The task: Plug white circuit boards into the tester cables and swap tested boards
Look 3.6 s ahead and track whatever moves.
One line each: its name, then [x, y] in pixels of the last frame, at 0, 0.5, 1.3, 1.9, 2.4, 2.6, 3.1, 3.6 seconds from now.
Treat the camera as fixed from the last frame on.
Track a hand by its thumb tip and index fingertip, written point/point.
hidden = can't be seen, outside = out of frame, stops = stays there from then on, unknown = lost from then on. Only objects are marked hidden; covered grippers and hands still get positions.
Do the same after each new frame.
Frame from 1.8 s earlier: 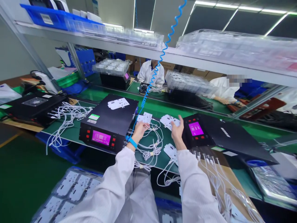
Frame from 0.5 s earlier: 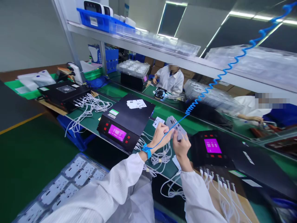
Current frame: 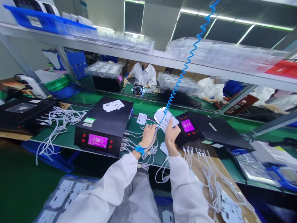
stack of white circuit boards: [166, 120] [168, 120] [171, 120] [171, 131] [171, 114] [164, 115] [161, 119] [169, 119]
white circuit board: [142, 118] [142, 118] [142, 118] [145, 118] [149, 116] [152, 117] hidden hidden
left hand: [158, 128]/[159, 130] [162, 127]/[163, 125] [143, 126]/[141, 124] [145, 109]/[143, 109] [153, 113]/[153, 119] [155, 115]/[154, 123] [157, 118]/[153, 126] [164, 128]/[164, 128]
right hand: [171, 118]/[167, 120] [173, 119]/[168, 121] [180, 119]/[177, 120] [174, 131]/[183, 127] [172, 118]/[168, 115] [165, 119]/[161, 115] [160, 122]/[161, 123] [173, 119]/[171, 122]

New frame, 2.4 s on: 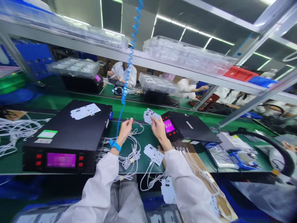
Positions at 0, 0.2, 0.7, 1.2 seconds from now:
stack of white circuit boards: [152, 116] [146, 118] [143, 123] [151, 121]
left hand: [134, 117]/[135, 123] [136, 119]/[136, 128] [139, 121]/[135, 130] [147, 131]/[147, 131]
right hand: [154, 120]/[150, 117] [146, 122]/[143, 118] [142, 126]/[144, 126] [155, 122]/[153, 124]

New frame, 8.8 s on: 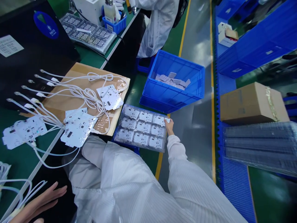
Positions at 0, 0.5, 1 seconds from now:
right hand: [165, 117]/[167, 117] [143, 119]/[147, 115] [129, 120]/[130, 116]

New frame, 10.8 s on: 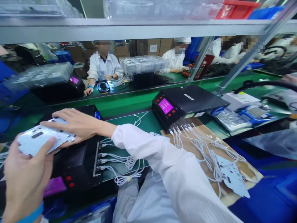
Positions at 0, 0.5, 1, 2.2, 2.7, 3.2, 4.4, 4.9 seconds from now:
small stack of white circuit boards: [43, 139] [111, 119] [110, 117] [106, 118] [106, 117] [111, 115] [117, 117] [118, 116]
white tester cable: [132, 127] [132, 127] [132, 124] [125, 125] [125, 125] [127, 125] [126, 133] [126, 133]
left hand: [61, 136]/[38, 124] [109, 123]/[107, 117] [112, 120]/[107, 115] [109, 119]/[104, 115] [110, 118]/[103, 114] [115, 120]/[108, 117] [118, 122]/[118, 117] [120, 122]/[120, 117]
right hand: [59, 143]/[43, 123] [125, 115]/[126, 104] [129, 115]/[130, 116] [122, 117]/[122, 120] [123, 113]/[123, 117] [125, 113]/[125, 117] [118, 118]/[116, 118] [120, 118]/[119, 119]

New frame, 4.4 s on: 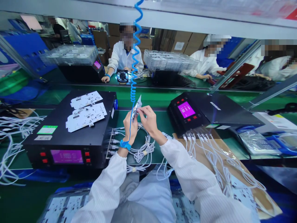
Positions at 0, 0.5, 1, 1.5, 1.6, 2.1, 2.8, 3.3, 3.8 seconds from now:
small stack of white circuit boards: [136, 109] [137, 108] [131, 110] [121, 110] [120, 111] [123, 111] [122, 111] [121, 110] [123, 108]
white circuit board: hidden hidden [136, 110] [131, 116] [131, 117] [133, 114] [136, 113] stops
white tester cable: [143, 126] [143, 126] [142, 126] [136, 125] [136, 125] hidden hidden hidden hidden
white tester cable: hidden hidden hidden hidden hidden [132, 127] [133, 128] [130, 129] [145, 120]
left hand: [137, 114]/[137, 109] [138, 114]/[139, 109] [129, 111]/[131, 111] [116, 114]/[119, 113] [115, 115]/[119, 114] [118, 115]/[122, 115] [117, 115]/[119, 111] [120, 112]/[119, 109] [125, 110]/[121, 109]
right hand: [138, 110]/[135, 109] [140, 110]/[138, 111] [139, 107]/[137, 108] [130, 110]/[129, 111] [130, 110]/[129, 111] [138, 123]/[136, 124] [134, 124]/[135, 125] [129, 123]/[128, 124] [141, 112]/[140, 114]

